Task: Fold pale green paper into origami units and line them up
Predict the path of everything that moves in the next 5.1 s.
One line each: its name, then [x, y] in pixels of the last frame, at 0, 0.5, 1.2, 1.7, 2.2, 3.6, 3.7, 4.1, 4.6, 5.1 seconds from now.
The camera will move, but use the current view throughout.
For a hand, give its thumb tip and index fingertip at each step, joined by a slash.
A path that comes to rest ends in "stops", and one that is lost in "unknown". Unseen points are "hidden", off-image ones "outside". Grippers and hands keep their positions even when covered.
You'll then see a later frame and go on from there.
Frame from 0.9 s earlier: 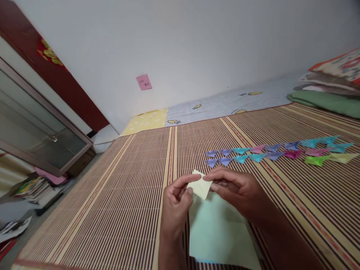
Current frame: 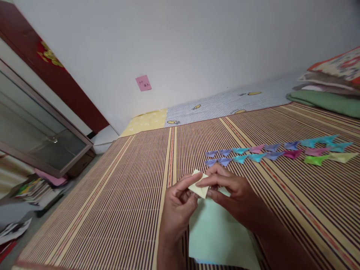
small pale yellow-green folded paper: [199, 187] [202, 184] [203, 185] [206, 189] [204, 188] [203, 188] [202, 188] [202, 188] [207, 187] [210, 187]
left hand: [203, 191]/[202, 175] [203, 184]/[206, 173] [206, 186]/[211, 177] [205, 182]/[215, 181] [201, 182]/[210, 188] [199, 178]/[191, 184] [198, 178]/[190, 184] [197, 178]/[189, 185] [212, 183]/[203, 182] [211, 183]/[209, 191]
right hand: [207, 190]/[196, 188] [204, 182]/[203, 189] [203, 184]/[196, 182] [206, 180]/[209, 183] [207, 178]/[213, 187] [207, 178]/[211, 183] [207, 180]/[210, 188] [209, 179]/[213, 194] [210, 175]/[211, 184] [213, 173]/[214, 182]

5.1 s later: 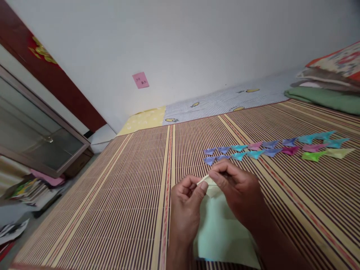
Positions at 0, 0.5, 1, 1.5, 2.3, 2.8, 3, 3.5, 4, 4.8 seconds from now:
small pale yellow-green folded paper: [209, 184] [204, 185] [201, 184] [207, 186] [212, 191] [202, 190] [199, 190] [206, 188] [207, 190] [192, 191]
left hand: [209, 180]/[208, 189] [198, 177]/[200, 189] [200, 179]/[199, 185] [209, 183]/[207, 192] [206, 180]/[209, 193] [208, 184]/[207, 192] [205, 183]/[204, 190] [196, 177]/[208, 189] [203, 180]/[205, 189] [192, 177]/[191, 182]
right hand: [212, 171]/[213, 180] [206, 174]/[210, 183] [206, 178]/[209, 189] [208, 174]/[210, 183] [208, 174]/[215, 183] [219, 172]/[204, 171] [207, 198]/[198, 179] [208, 177]/[206, 184] [206, 177]/[205, 183] [206, 188]/[193, 188]

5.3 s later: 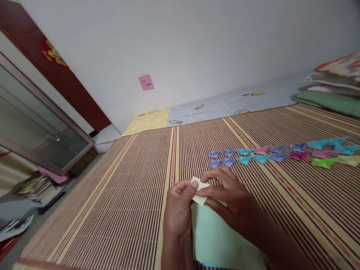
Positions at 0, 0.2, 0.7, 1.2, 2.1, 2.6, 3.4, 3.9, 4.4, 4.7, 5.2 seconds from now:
small pale yellow-green folded paper: [200, 190] [200, 189] [200, 185] [201, 188] [203, 190] [201, 190] [198, 190] [200, 188] [203, 192] [202, 196] [202, 197]
left hand: [200, 180]/[200, 185] [200, 180]/[201, 188] [201, 180]/[203, 188] [198, 180]/[204, 197] [201, 182]/[206, 202] [196, 181]/[207, 199] [196, 180]/[204, 191] [196, 177]/[208, 192] [204, 181]/[211, 196] [204, 185]/[212, 199] [206, 186]/[216, 199]
right hand: [207, 193]/[198, 197] [204, 193]/[198, 197] [206, 187]/[206, 195] [207, 189]/[208, 196] [208, 187]/[214, 197] [208, 186]/[212, 195] [207, 188]/[208, 197] [208, 189]/[210, 195] [207, 187]/[210, 196] [206, 189]/[211, 198] [205, 190]/[212, 199]

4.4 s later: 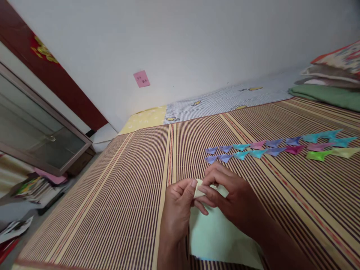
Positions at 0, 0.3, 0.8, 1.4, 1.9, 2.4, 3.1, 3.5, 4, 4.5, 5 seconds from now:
small pale yellow-green folded paper: [199, 189] [198, 193] [198, 194] [198, 187] [199, 187] [199, 187] [201, 186] [201, 186] [206, 193] stops
left hand: [200, 178]/[207, 192] [200, 181]/[208, 195] [201, 183]/[211, 195] [196, 177]/[204, 190] [195, 179]/[206, 190] [196, 179]/[209, 190] [198, 178]/[208, 192] [197, 179]/[207, 192] [206, 183]/[210, 200] [201, 179]/[209, 195] [206, 181]/[208, 199]
right hand: [203, 184]/[206, 192] [202, 186]/[207, 195] [201, 186]/[208, 195] [207, 181]/[210, 184] [205, 187]/[206, 191] [207, 184]/[207, 185] [208, 183]/[208, 185] [209, 182]/[214, 196] [203, 184]/[210, 192] [204, 184]/[210, 189] [202, 187]/[206, 190]

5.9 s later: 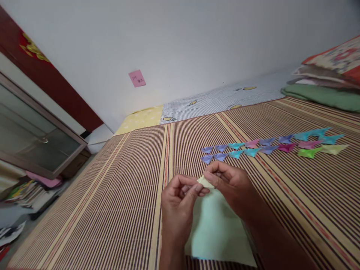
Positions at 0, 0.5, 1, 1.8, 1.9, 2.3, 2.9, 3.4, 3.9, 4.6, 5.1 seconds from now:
left hand: [202, 183]/[198, 187] [203, 181]/[198, 179] [209, 184]/[207, 188] [207, 185]/[212, 185] [207, 184]/[212, 188] [206, 182]/[211, 191] [207, 181]/[212, 191] [201, 178]/[208, 192] [198, 177]/[203, 191] [195, 178]/[203, 194] [193, 177]/[198, 188]
right hand: [203, 173]/[207, 180] [205, 174]/[209, 183] [205, 174]/[211, 183] [212, 168]/[215, 177] [211, 169]/[215, 178] [210, 169]/[213, 178] [206, 171]/[210, 180] [206, 171]/[205, 177] [202, 180]/[209, 189] [203, 180]/[214, 202] [206, 179]/[213, 195]

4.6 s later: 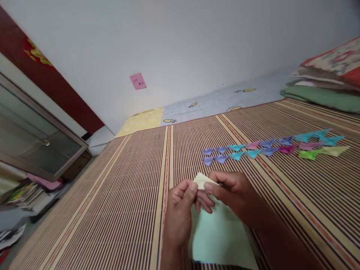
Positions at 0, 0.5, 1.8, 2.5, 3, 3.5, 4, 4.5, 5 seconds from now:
small pale yellow-green folded paper: [202, 181] [200, 180] [197, 174] [202, 178] [198, 179] [190, 182] [199, 181] [198, 183] [205, 179]
left hand: [196, 181]/[204, 196] [194, 180]/[199, 191] [189, 175]/[194, 187] [202, 183]/[198, 176] [197, 181]/[201, 180] [191, 184]/[189, 183] [201, 181]/[192, 178] [196, 180]/[192, 180] [200, 184]/[199, 183]
right hand: [203, 182]/[215, 204] [206, 181]/[214, 197] [203, 175]/[199, 171] [204, 173]/[200, 172] [203, 174]/[200, 177] [199, 186]/[198, 178] [208, 178]/[199, 178] [208, 180]/[197, 179] [207, 172]/[209, 176]

